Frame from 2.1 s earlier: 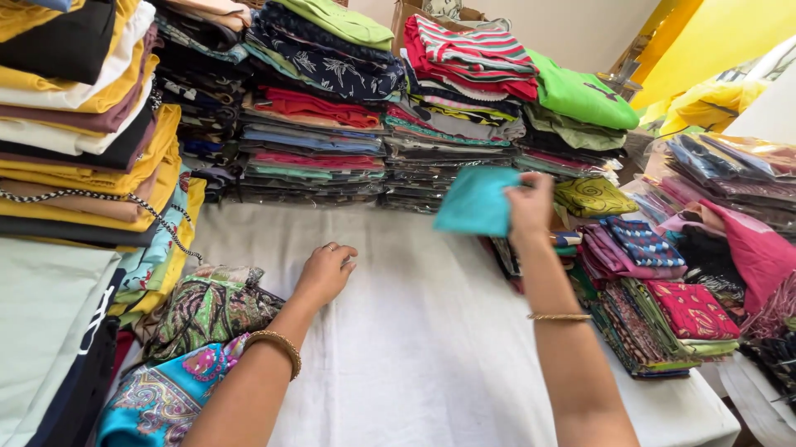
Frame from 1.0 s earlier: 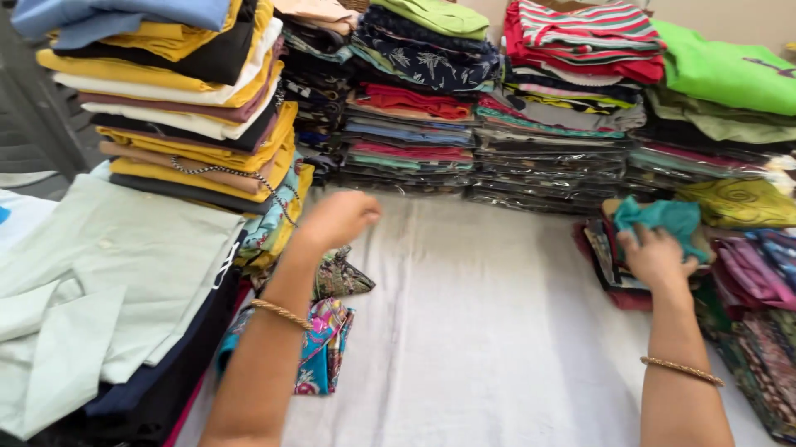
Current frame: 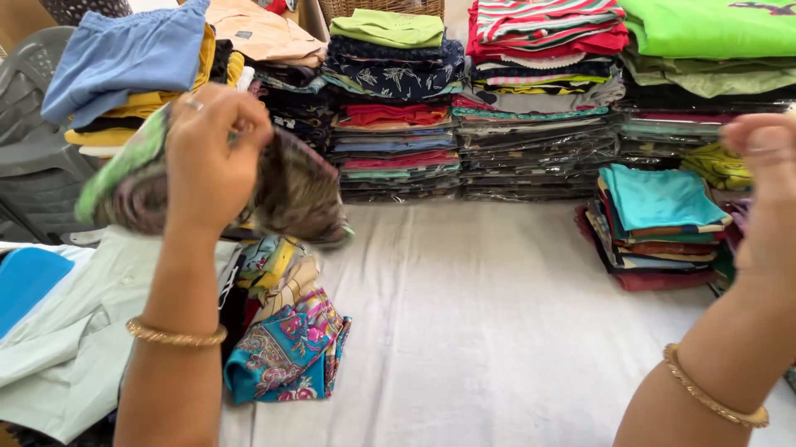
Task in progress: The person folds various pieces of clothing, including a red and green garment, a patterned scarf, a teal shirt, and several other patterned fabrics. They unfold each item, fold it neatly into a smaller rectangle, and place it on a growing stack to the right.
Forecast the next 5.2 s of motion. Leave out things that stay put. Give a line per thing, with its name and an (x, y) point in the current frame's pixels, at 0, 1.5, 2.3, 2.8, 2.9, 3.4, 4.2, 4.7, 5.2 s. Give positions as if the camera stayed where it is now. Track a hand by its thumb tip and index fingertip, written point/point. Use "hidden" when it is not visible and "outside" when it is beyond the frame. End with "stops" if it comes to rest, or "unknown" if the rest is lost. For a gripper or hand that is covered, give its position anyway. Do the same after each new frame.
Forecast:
green paisley scarf: (255, 180) (417, 255) (408, 263) (421, 241) (421, 241) (407, 228) (422, 301) (436, 269) (441, 272)
left hand: (268, 126)/(258, 128) (412, 239)/(413, 235) (423, 203)/(422, 201) (340, 193)/(348, 184) (322, 181)/(332, 175) (281, 216)/(298, 200) (293, 319)/(300, 312) (327, 236)/(328, 237) (354, 257)/(350, 241)
right hand: (766, 127)/(741, 133) (479, 220)/(473, 208) (465, 240)/(459, 210) (621, 185)/(594, 165) (619, 178)/(597, 161) (640, 241)/(626, 229) (629, 361)/(614, 351) (592, 258)/(582, 247) (570, 264)/(580, 245)

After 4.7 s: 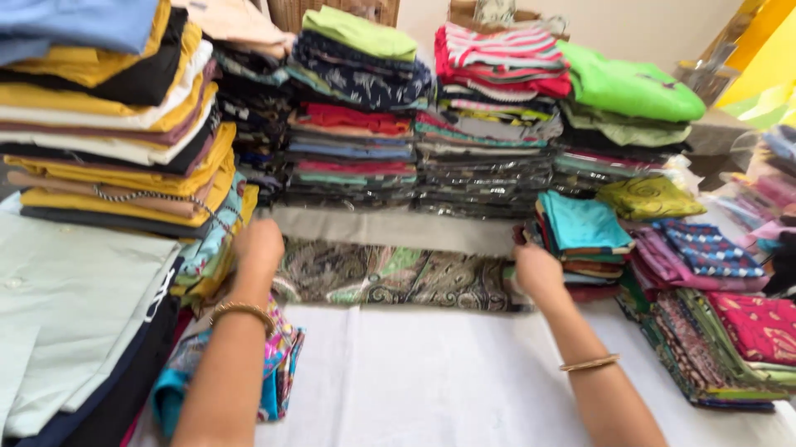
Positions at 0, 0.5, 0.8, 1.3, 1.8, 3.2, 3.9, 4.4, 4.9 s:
green paisley scarf: (398, 274) (400, 278) (401, 229) (400, 277) (360, 277) (357, 273) (364, 275) (393, 273) (549, 177)
left hand: (269, 237)/(269, 238) (298, 260)/(294, 243) (282, 208)/(277, 194) (267, 284)/(276, 292) (421, 344)/(413, 303) (418, 331)/(413, 309) (423, 341)/(414, 311) (410, 326)/(402, 307) (410, 329)/(417, 309)
right hand: (524, 267)/(516, 258) (505, 272)/(513, 256) (531, 242)/(539, 230) (542, 304)/(526, 297) (510, 237)/(498, 222) (439, 256)/(450, 242) (384, 258)/(389, 252) (414, 263)/(421, 261) (573, 195)/(614, 180)

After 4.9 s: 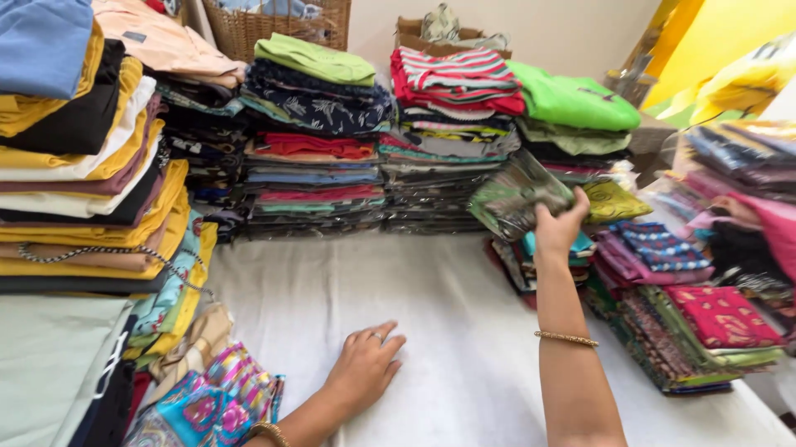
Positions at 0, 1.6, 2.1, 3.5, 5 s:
green paisley scarf: (519, 196) (553, 231) stops
blue floral scarf: (211, 407) (229, 365) (373, 337) (369, 337) (383, 327)
left hand: (395, 363)/(401, 340) (245, 228)/(244, 215) (459, 264)/(460, 218) (452, 287)/(447, 213) (409, 275)/(413, 255)
right hand: (536, 206)/(572, 189) (570, 230)/(576, 206) (452, 231)/(444, 217) (507, 213)/(498, 205) (589, 186)/(592, 187)

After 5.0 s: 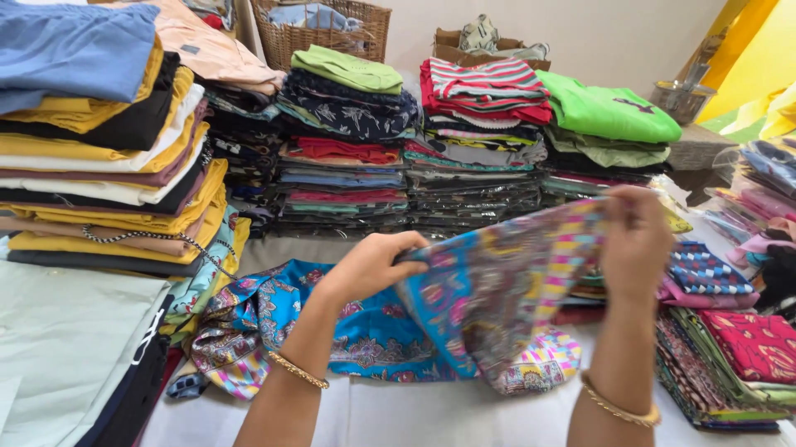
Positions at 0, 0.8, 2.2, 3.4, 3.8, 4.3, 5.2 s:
blue floral scarf: (398, 317) (440, 283) (430, 305) (427, 314) (523, 300) (475, 274) (422, 177)
left hand: (425, 269)/(431, 251) (390, 251)/(397, 235) (434, 239)/(439, 233) (442, 251)/(448, 251) (399, 294)/(409, 292) (311, 185)/(317, 177) (206, 66)/(206, 31)
right hand: (611, 195)/(614, 196) (534, 214)/(533, 219) (471, 222)/(471, 202) (452, 247)/(447, 236) (651, 242)/(663, 227) (704, 208)/(701, 197) (717, 98)/(721, 93)

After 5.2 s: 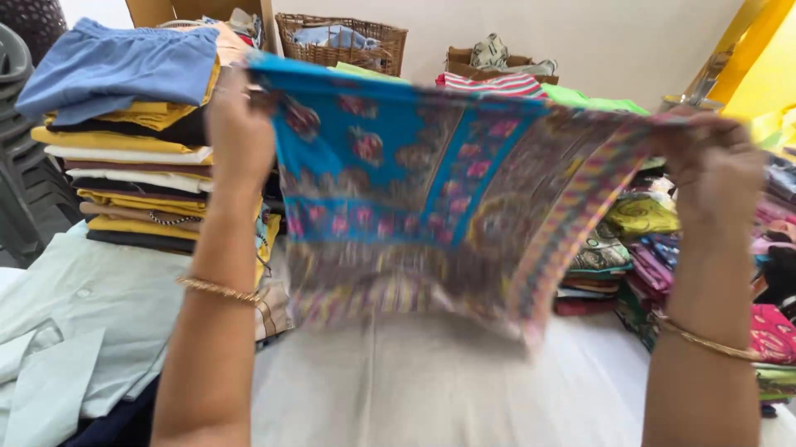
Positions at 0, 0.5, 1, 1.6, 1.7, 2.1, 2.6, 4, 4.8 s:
blue floral scarf: (435, 192) (412, 292) (411, 411) (423, 353) (420, 339) (414, 346) (404, 347) (405, 325) (405, 313)
left hand: (259, 99)/(261, 72) (198, 317)/(200, 307) outside (282, 272)/(283, 271) (287, 269)/(288, 269) (378, 305)/(373, 293) (309, 299)/(304, 283) (282, 307)/(281, 305) (327, 296)/(315, 278)
right hand: (693, 127)/(696, 123) (693, 349)/(686, 347) outside (556, 289)/(552, 285) (543, 283)/(541, 282) (448, 309)/(448, 297) (493, 306)/(493, 292) (531, 338)/(525, 328) (483, 305)/(492, 288)

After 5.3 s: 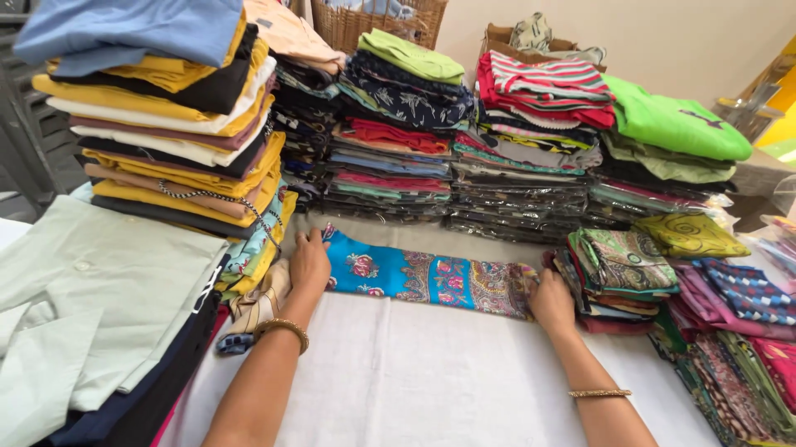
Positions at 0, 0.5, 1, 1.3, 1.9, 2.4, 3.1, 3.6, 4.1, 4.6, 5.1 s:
blue floral scarf: (429, 278) (447, 307) (446, 323) (435, 332) (449, 334) (373, 331) (385, 324) (494, 338) (454, 336) (470, 341) (479, 305)
left hand: (324, 245)/(314, 239) (327, 268)/(324, 262) (460, 339)/(442, 301) (401, 322)/(383, 287) (365, 294)/(349, 273) (300, 251)/(312, 269) (327, 263)/(328, 268) (405, 323)/(405, 299) (416, 337)/(413, 302) (390, 324)/(386, 302) (289, 273)/(286, 274)
right hand: (530, 279)/(544, 278) (561, 302)/(576, 294) (457, 326)/(465, 296) (519, 330)/(532, 304) (565, 322)/(571, 319) (360, 284)/(364, 285) (437, 316)/(443, 308) (529, 306)/(534, 299) (446, 311)/(442, 294) (484, 306)/(491, 289) (498, 279)/(501, 269)

